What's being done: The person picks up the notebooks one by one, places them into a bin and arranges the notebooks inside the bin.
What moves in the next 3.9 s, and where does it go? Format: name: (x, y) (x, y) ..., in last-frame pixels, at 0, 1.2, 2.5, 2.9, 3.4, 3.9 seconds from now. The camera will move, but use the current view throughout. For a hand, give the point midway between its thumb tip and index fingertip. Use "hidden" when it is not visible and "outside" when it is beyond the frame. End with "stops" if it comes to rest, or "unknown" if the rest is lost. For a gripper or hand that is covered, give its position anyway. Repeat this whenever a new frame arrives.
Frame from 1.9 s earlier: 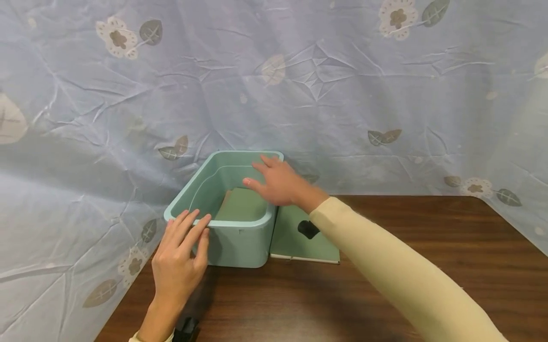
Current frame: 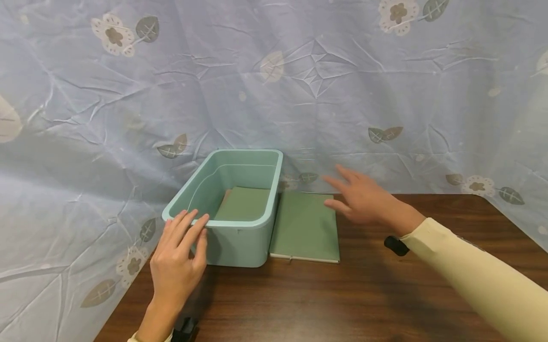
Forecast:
right hand: (314, 189) (329, 214) (326, 214) (322, 220) stops

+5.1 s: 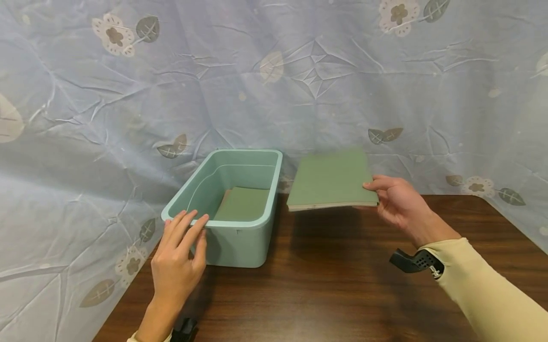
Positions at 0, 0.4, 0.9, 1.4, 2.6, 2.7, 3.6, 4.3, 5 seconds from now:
green notebook: (331, 179) (331, 160) (312, 156) (296, 169) (236, 181) (235, 182) (242, 207) (236, 220) (237, 220)
left hand: (200, 222) (199, 223) (200, 225) (200, 242) stops
right hand: (357, 178) (350, 161) (328, 157) (311, 168) (249, 179) (248, 179) (249, 191) (242, 195) (233, 184)

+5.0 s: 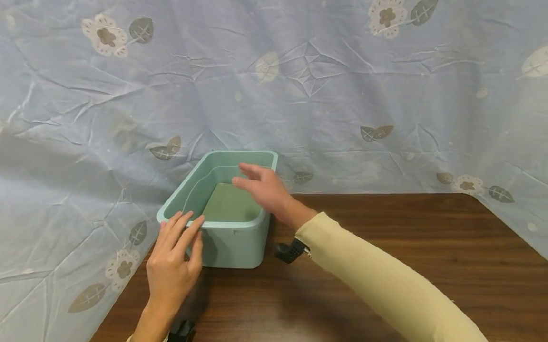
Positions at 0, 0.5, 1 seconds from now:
right hand: (229, 171) (236, 178) (250, 190)

